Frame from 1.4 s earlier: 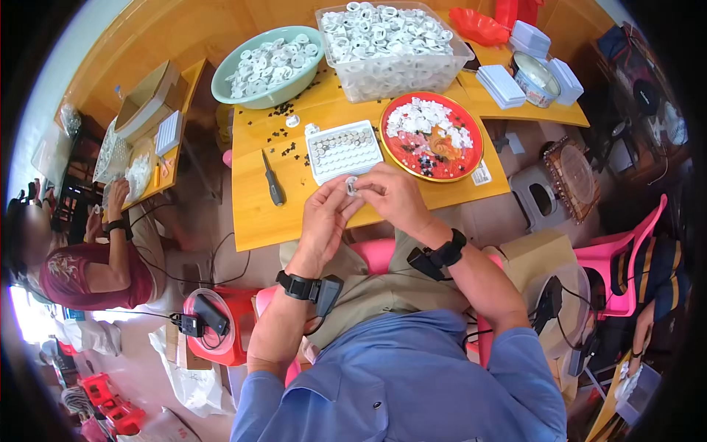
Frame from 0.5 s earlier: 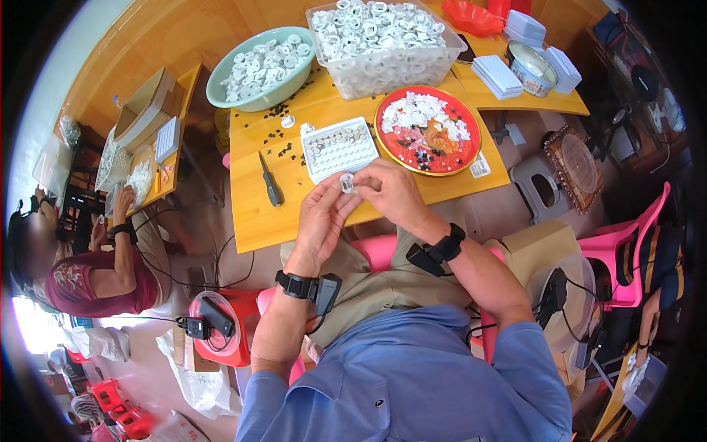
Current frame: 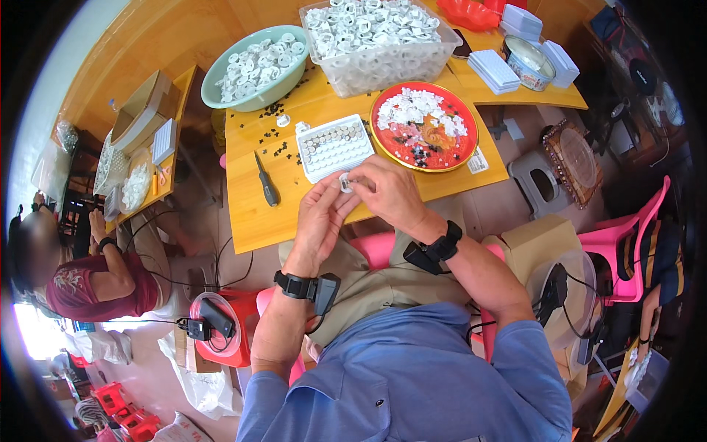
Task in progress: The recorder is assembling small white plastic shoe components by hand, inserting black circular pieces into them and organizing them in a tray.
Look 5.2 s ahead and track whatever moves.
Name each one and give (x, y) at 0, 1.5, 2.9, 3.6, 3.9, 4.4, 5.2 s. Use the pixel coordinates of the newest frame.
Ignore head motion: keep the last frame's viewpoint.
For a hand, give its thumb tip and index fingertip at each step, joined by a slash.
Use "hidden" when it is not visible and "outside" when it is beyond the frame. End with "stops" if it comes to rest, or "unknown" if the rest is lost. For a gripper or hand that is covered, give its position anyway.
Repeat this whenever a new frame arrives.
right hand: (358, 183)/(357, 179) (360, 178)/(360, 173) (354, 134)/(359, 137) (356, 138)/(357, 135) (356, 142)/(357, 137) (360, 139)/(360, 138) (355, 163)/(354, 158)

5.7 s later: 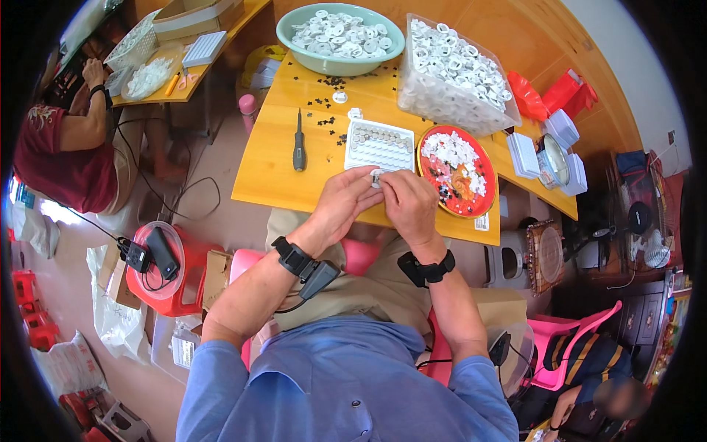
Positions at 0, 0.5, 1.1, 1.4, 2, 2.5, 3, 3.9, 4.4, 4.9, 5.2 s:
small white plastic cover: hidden hidden hidden hidden hidden hidden hidden hidden (453, 166) (421, 162) (415, 174)
left hand: (369, 175)/(380, 171) (370, 178)/(380, 172) (371, 180)/(380, 175) (374, 183)/(384, 178) (375, 191)/(376, 185) (368, 181)/(377, 178) (369, 177)/(382, 176) stops
right hand: (387, 181)/(388, 179) (386, 181)/(386, 178) (386, 180)/(385, 178) (388, 179)/(387, 176) (388, 187)/(383, 184) (479, 184)/(478, 182) (474, 182)/(474, 180) (467, 183)/(468, 183) (456, 170)/(454, 167) (428, 171)/(426, 161) (420, 175)/(418, 169)

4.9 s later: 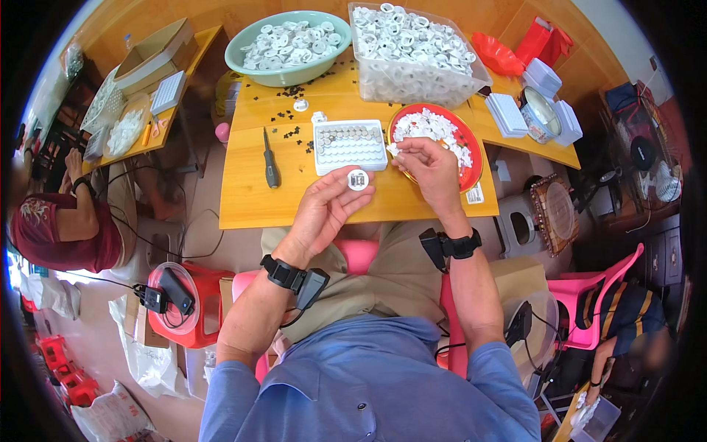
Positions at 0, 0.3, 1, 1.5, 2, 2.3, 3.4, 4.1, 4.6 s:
round white plastic housing: (357, 178) (358, 178) (360, 181) (357, 184) (356, 188) (358, 183) (355, 182) (317, 38) hidden
small white plastic cover: (392, 149) (387, 163) (358, 178) (357, 181) (356, 185) (359, 182) (356, 181) hidden hidden
right hand: (401, 157)/(398, 146) (393, 163)/(390, 157) (368, 180)/(367, 174) (366, 182)/(366, 173) (364, 186)/(362, 182) (367, 180)/(366, 177) (367, 180)/(367, 176) (352, 57)/(346, 49) (329, 113)/(330, 105)

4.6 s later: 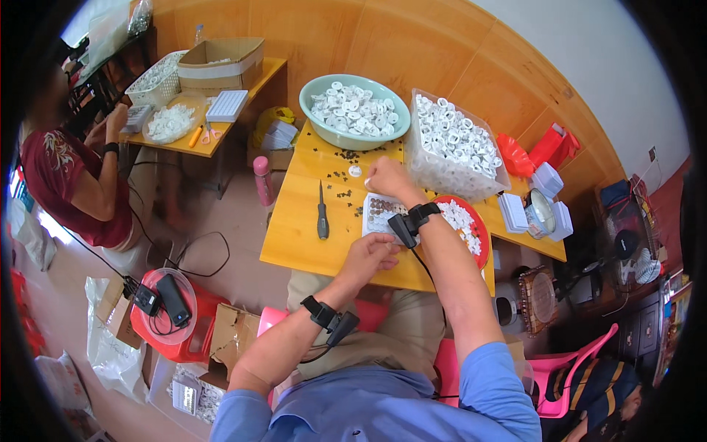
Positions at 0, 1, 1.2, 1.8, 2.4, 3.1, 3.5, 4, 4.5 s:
round white plastic housing: (368, 182) (390, 243) (397, 239) (386, 239) (384, 242) (388, 242) (391, 246) (389, 247) (385, 243)
left hand: (390, 244)/(393, 242) (382, 238)/(382, 237) (386, 239)/(389, 233) (380, 239)/(385, 225) (375, 236)/(385, 233) (377, 237)/(388, 235) (380, 238)/(391, 236) (382, 240)/(393, 237) (376, 237)/(388, 235)
right hand: (370, 183)/(372, 176) (399, 239)/(397, 239) (405, 238)/(401, 240) (402, 245)/(397, 249) (416, 210)/(414, 206) (413, 225)/(413, 223) (401, 244)/(402, 244) (397, 249)/(398, 247) (417, 222)/(412, 215)

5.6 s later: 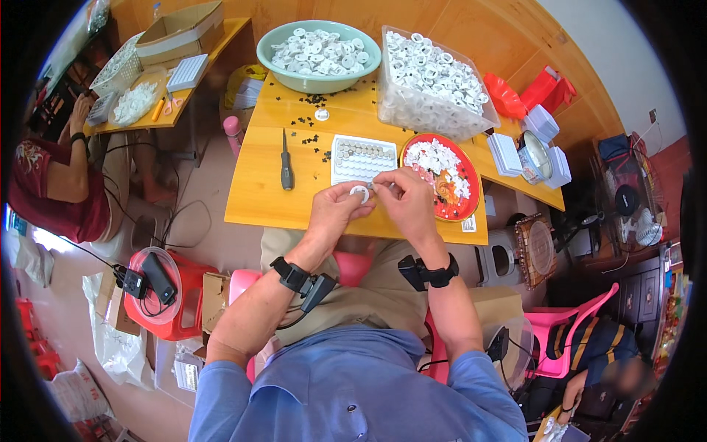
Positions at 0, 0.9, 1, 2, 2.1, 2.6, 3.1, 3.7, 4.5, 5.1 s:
small white plastic cover: hidden hidden hidden hidden hidden hidden hidden (434, 176) (379, 189) (366, 193)
right hand: (381, 187)/(381, 181) (376, 195)/(374, 190) (376, 195)/(374, 190) (441, 172)/(440, 163) (446, 172)/(445, 162) (438, 177)/(434, 167) (439, 174)/(436, 170) (437, 178)/(440, 172) (385, 190)/(385, 186) (377, 195)/(375, 189)

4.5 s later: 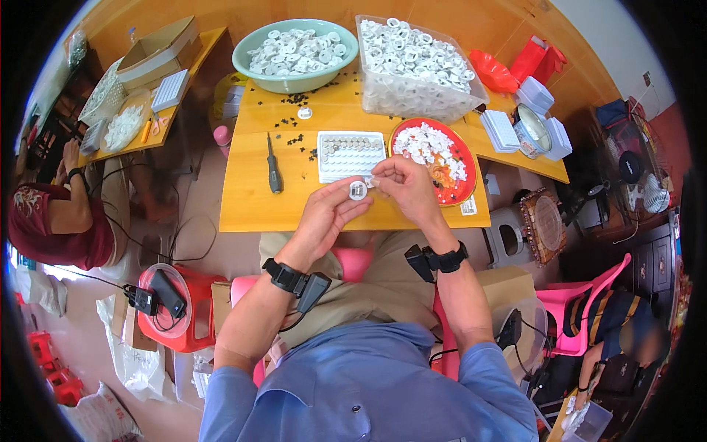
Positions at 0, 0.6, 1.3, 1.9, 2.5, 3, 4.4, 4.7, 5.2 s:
small white plastic cover: (369, 181) (355, 187) (357, 186) (356, 189) (357, 188) (358, 188) hidden hidden hidden
right hand: (374, 181)/(375, 177) (367, 187)/(365, 182) (367, 190)/(365, 182) (364, 193)/(362, 187) (363, 190)/(364, 183) (364, 193)/(362, 179) (366, 194)/(366, 182) (361, 197)/(364, 182) (361, 199)/(364, 189)

